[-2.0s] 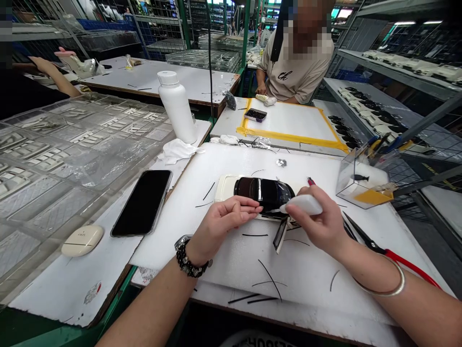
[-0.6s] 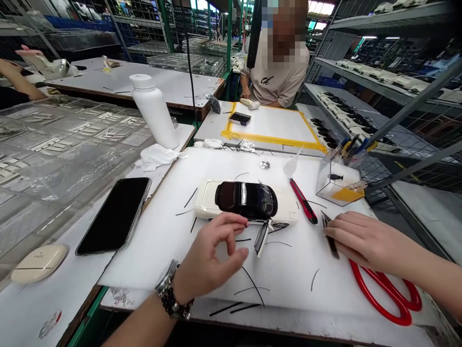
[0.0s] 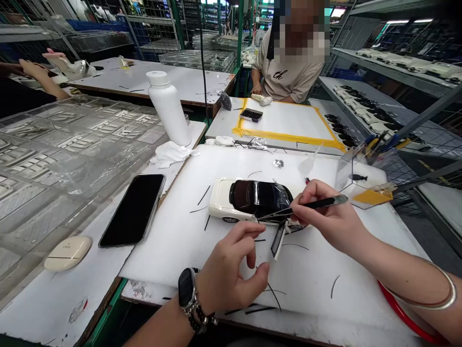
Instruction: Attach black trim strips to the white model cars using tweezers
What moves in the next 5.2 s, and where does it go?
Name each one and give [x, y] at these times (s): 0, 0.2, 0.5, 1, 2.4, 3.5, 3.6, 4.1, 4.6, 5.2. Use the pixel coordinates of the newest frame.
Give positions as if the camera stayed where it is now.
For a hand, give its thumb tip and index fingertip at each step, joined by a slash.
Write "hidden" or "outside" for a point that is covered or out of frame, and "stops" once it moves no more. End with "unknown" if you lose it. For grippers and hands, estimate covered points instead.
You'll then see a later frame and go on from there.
black metal tweezers: [307, 206] [307, 208] [312, 213] [322, 226] [319, 223] [322, 226] [323, 225] [323, 225] [323, 225] [323, 229]
thin black trim strip: [258, 221] [257, 221] [263, 224] [278, 223] stops
left hand: [262, 266]/[254, 271] [263, 266]/[254, 271] [257, 236]/[260, 226] [257, 211]/[263, 194] stops
right hand: [291, 205]/[305, 206] [292, 208]/[307, 208] [295, 214]/[308, 214] [300, 225]/[306, 231] [299, 224]/[306, 225] [301, 227]/[309, 229] [302, 226]/[309, 228] [303, 225]/[311, 229] [303, 226]/[310, 230] [302, 228]/[308, 235]

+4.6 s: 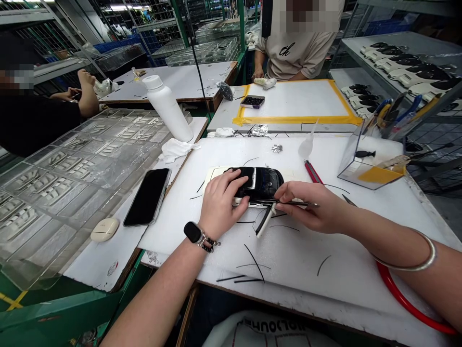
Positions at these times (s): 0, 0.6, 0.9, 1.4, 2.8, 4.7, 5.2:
black metal tweezers: [290, 202] [290, 206] [292, 203] [289, 203] [290, 201] [440, 153] [452, 160]
right hand: [282, 207]/[288, 210] [281, 209]/[285, 215] [283, 207]/[289, 210] [281, 207]/[287, 210] [280, 205]/[286, 205] [409, 154]/[420, 134] [416, 153]/[439, 137]

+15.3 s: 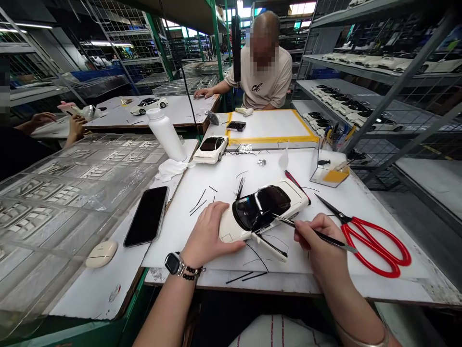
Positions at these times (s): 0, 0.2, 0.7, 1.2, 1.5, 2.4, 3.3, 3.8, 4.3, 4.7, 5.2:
white model car with black roof: [263, 209] [263, 209] [266, 208] [265, 208] [259, 206] [257, 206] [253, 203] stops
black metal tweezers: [316, 234] [313, 232] [334, 251] [370, 219] [293, 168] [277, 166] [308, 194] [307, 198] stops
thin black trim strip: hidden hidden [282, 237] [265, 231] [268, 233] [271, 235] hidden hidden hidden hidden hidden
left hand: [243, 242]/[231, 207] [244, 243]/[231, 207] [255, 218]/[258, 207] [272, 221]/[275, 227] [274, 224]/[273, 230] [274, 228]/[273, 231] [273, 214]/[270, 214] [274, 219]/[269, 218] stops
right hand: [296, 221]/[309, 231] [294, 218]/[306, 228] [318, 237]/[331, 245] [324, 206]/[343, 206] [275, 167]/[285, 167] [266, 170]/[274, 170] [302, 187]/[321, 192] [300, 193]/[318, 196] stops

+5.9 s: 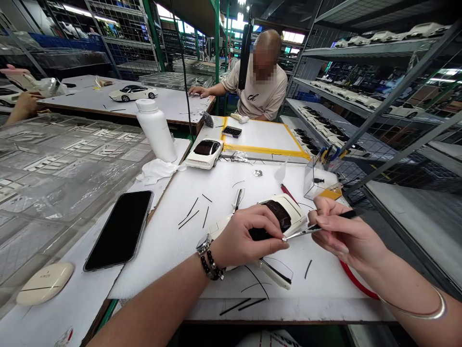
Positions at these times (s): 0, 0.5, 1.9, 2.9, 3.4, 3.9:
black metal tweezers: [323, 224] [323, 224] [348, 222] [351, 239] [363, 242] [324, 247]
left hand: [290, 247]/[284, 247] [290, 246]/[285, 245] [289, 246]/[286, 244] [285, 236]/[288, 234] [284, 240]/[289, 240] [274, 248]/[279, 256]
right hand: [317, 219]/[328, 222] [318, 216]/[330, 219] [335, 222]/[348, 224] [337, 240]/[352, 242] [344, 243]/[361, 244] [342, 250]/[322, 243]

